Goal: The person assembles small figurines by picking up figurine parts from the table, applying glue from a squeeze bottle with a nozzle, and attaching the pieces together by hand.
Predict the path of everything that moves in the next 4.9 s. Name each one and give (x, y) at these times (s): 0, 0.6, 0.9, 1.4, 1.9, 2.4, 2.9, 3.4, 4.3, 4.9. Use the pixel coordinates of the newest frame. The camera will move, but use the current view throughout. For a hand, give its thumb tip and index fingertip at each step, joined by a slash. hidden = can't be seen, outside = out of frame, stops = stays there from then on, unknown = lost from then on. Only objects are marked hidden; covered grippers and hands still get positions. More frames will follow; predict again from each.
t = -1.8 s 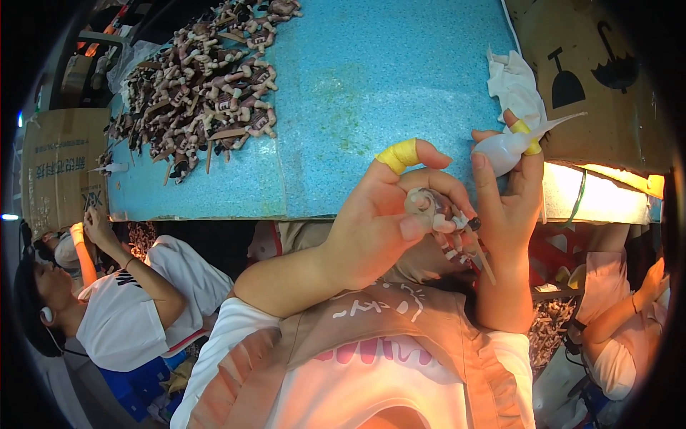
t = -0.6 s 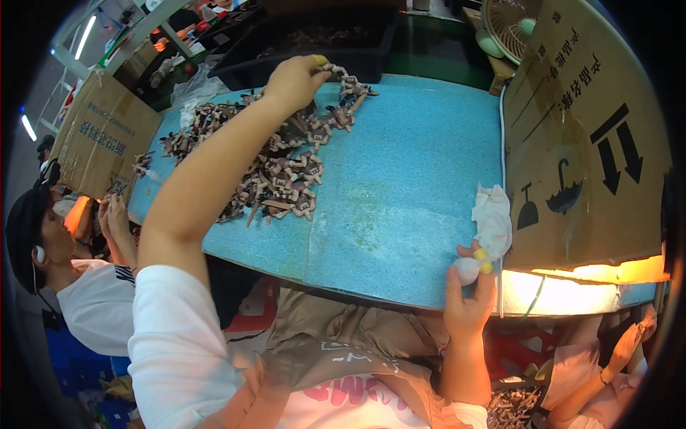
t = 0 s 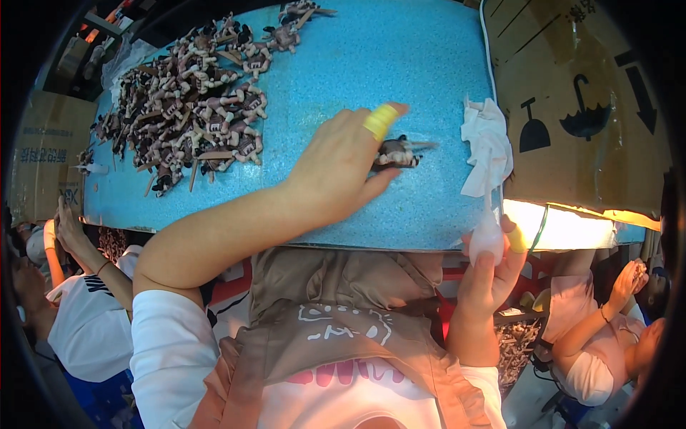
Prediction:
translucent glue squeeze bottle: (487, 240) (508, 283) (461, 338) (459, 338) (454, 340) (463, 341) (458, 327) (462, 329) (440, 162) (434, 161)
brown figurine with sword: (394, 156) (404, 209) (408, 229) (410, 232) (411, 230) (407, 226) (409, 232) (409, 229) (379, 213) (386, 231)
left hand: (395, 175)/(400, 142) (417, 235)/(425, 202) (415, 251)/(415, 218) (411, 249)/(416, 207) (409, 247)/(416, 199) (408, 244)/(413, 198) (402, 243)/(418, 204) (408, 246)/(414, 206) (380, 225)/(388, 192) (386, 240)/(384, 206)
right hand: (480, 255)/(506, 222) (524, 307)/(530, 252) (460, 362)/(485, 349) (459, 359)/(476, 364) (456, 361)/(464, 368) (463, 366)/(474, 369) (470, 357)/(478, 356) (472, 359)/(476, 351) (427, 178)/(447, 157) (542, 142)/(540, 142)

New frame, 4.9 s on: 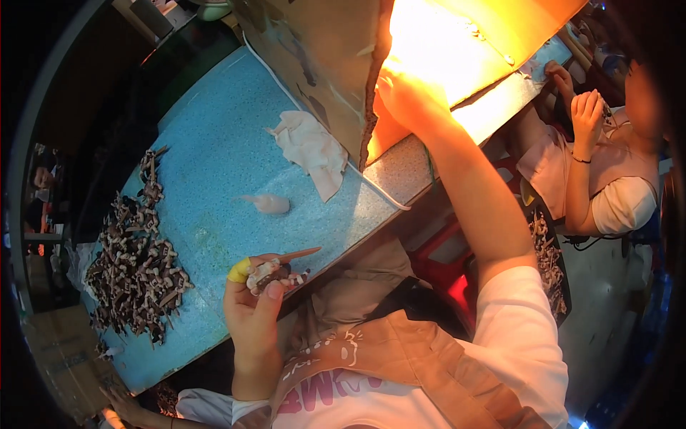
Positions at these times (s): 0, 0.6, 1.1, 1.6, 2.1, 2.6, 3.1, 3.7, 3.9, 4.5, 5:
brown figurine with sword: (272, 277) (325, 270) (312, 279) (310, 277) (314, 283) (313, 277) (318, 277) (317, 280) (314, 279) (309, 283) (303, 291)
small beige figurine part: hidden (345, 241) (329, 264) (326, 272) (325, 289) (323, 275) (311, 259) (308, 264) (305, 263) (306, 277) (299, 292)
left hand: (273, 284)/(263, 260) (322, 285)/(314, 251) (319, 290)/(307, 261) (314, 295)/(303, 260) (315, 296)/(300, 267) (315, 287)/(305, 259) (315, 302)/(305, 244) (319, 313)/(301, 251) (317, 314)/(300, 247) (298, 306)/(286, 237) (287, 304)/(286, 243)
right hand: (381, 82)/(384, 82) (350, 248)/(345, 231) (336, 275)/(334, 263) (336, 285)/(323, 280) (340, 279)/(325, 268) (333, 284)/(326, 260) (335, 308)/(316, 247) (331, 314)/(316, 245) (332, 318)/(318, 249) (327, 296)/(308, 259) (328, 291)/(298, 269)

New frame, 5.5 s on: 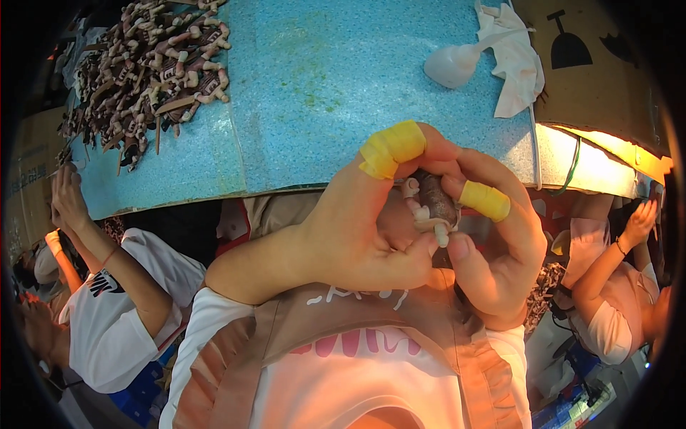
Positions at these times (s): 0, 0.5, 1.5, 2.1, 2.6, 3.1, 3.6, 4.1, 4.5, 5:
translucent glue squeeze bottle: (451, 65) (451, 65) (453, 73) (452, 70) (453, 81) (458, 81) (542, 195) (515, 298) (513, 301) (507, 297)
brown figurine with sword: (433, 202) (432, 194) (418, 158) (400, 145) hidden hidden hidden hidden hidden hidden
brown figurine with sword: hidden hidden hidden hidden outside outside (438, 110) (392, 125) (382, 127) (393, 133)
small beige figurine part: (437, 227) (439, 223) (384, 139) (372, 124) hidden hidden hidden hidden hidden hidden
left hand: (431, 238)/(446, 147) (428, 229)/(446, 148) (374, 142)/(414, 108) (368, 113)/(410, 120) unknown
right hand: (446, 239)/(457, 183) (447, 228)/(468, 155) (446, 90)/(460, 63) (450, 89)/(466, 64) (449, 99)/(464, 73) (450, 101)/(468, 70) (530, 219)/(556, 160) (513, 323)/(546, 304) (511, 332)/(527, 327) (506, 334)/(524, 325)

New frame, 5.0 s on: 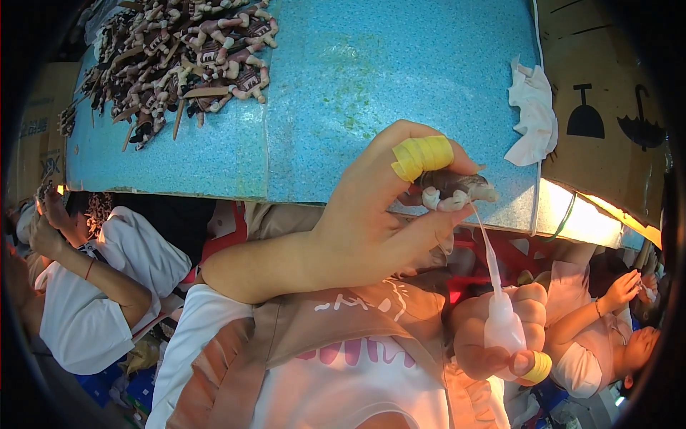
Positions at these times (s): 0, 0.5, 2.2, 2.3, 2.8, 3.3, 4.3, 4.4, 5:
translucent glue squeeze bottle: (504, 328) (511, 331) (495, 129) stops
brown figurine with sword: (453, 190) (450, 185) (409, 159) (396, 156) (417, 172) (458, 200) (464, 231) (465, 231) (481, 238)
small beige figurine part: hidden hidden hidden hidden hidden (578, 219) (495, 242) (497, 242) (490, 244)
left hand: (444, 212)/(463, 172) (440, 208)/(460, 165) (408, 164)/(403, 115) (396, 165)/(391, 116) (419, 181)/(418, 133) (436, 208)/(445, 163) (448, 249)/(467, 212) (446, 250)/(469, 213) (451, 249)/(479, 217)
right hand: (499, 358)/(513, 352) (508, 357)/(517, 355) (494, 150)/(526, 139) (557, 195)/(587, 207) (571, 114)/(571, 107) (578, 224)/(585, 209) (470, 247)/(504, 229) (473, 247)/(508, 233) (468, 257)/(502, 250)

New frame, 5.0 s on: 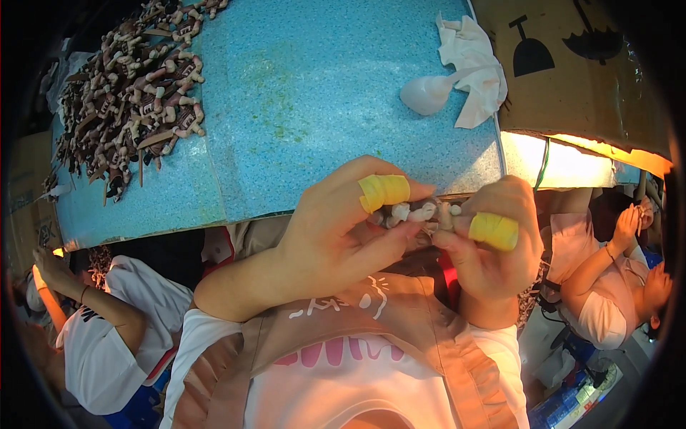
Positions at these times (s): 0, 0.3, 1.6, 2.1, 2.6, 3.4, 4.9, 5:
brown figurine with sword: (413, 213) (414, 212) (414, 226) (417, 203) (428, 221) (430, 223) (344, 156) (302, 105)
small beige figurine part: (447, 216) (437, 215) (420, 239) (441, 199) (433, 193) (434, 193) (336, 146) hidden
left hand: (409, 230)/(426, 190) (406, 240)/(423, 187) (401, 237)/(421, 202) (412, 230)/(428, 182) (418, 264)/(424, 160) (420, 273)/(426, 174) (351, 164)/(358, 112) (315, 80)/(317, 62)
right hand: (428, 235)/(461, 219) (422, 237)/(443, 227) (428, 231)/(447, 218) (424, 242)/(449, 201) (408, 255)/(440, 176) (403, 260)/(446, 183) (444, 149)/(489, 90) (427, 114)/(453, 73)

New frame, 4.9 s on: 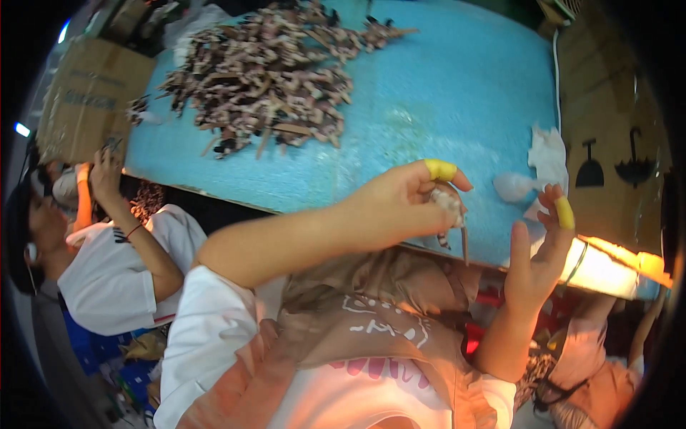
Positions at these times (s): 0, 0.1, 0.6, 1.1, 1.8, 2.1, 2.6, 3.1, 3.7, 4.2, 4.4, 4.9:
translucent glue squeeze bottle: (513, 187) (513, 187) (520, 185) (540, 257) (513, 350) (511, 344) (512, 344) (514, 344) (523, 344) (517, 341) (521, 344) (513, 184)
brown figurine with sword: (446, 209) (425, 159) hidden hidden hidden hidden hidden hidden hidden hidden hidden hidden
brown figurine with sword: (376, 34) (376, 34) (397, 31) (497, 215) (485, 231) (486, 233) (486, 234) (487, 234) (486, 237) (487, 243) (482, 237) (454, 207)
left hand: (453, 216)/(463, 180) (444, 146)/(444, 131) (388, 45)/(406, 26) (496, 201)/(493, 182) (480, 252)/(493, 219) (482, 255)/(495, 221) (474, 253)/(492, 221) (475, 253)/(495, 223) (481, 257)/(497, 223) (478, 256)/(494, 219) (476, 253)/(487, 216) (449, 220)/(457, 184)
right hand: (512, 226)/(553, 191) (506, 198)/(532, 171) (507, 184)/(518, 166) (520, 267)/(554, 240) (502, 370)/(521, 365) (504, 369)/(519, 363) (503, 363)/(512, 363) (508, 368)/(514, 360) (510, 370)/(526, 362) (509, 365)/(519, 359) (515, 363)/(527, 358) (497, 197)/(522, 180)

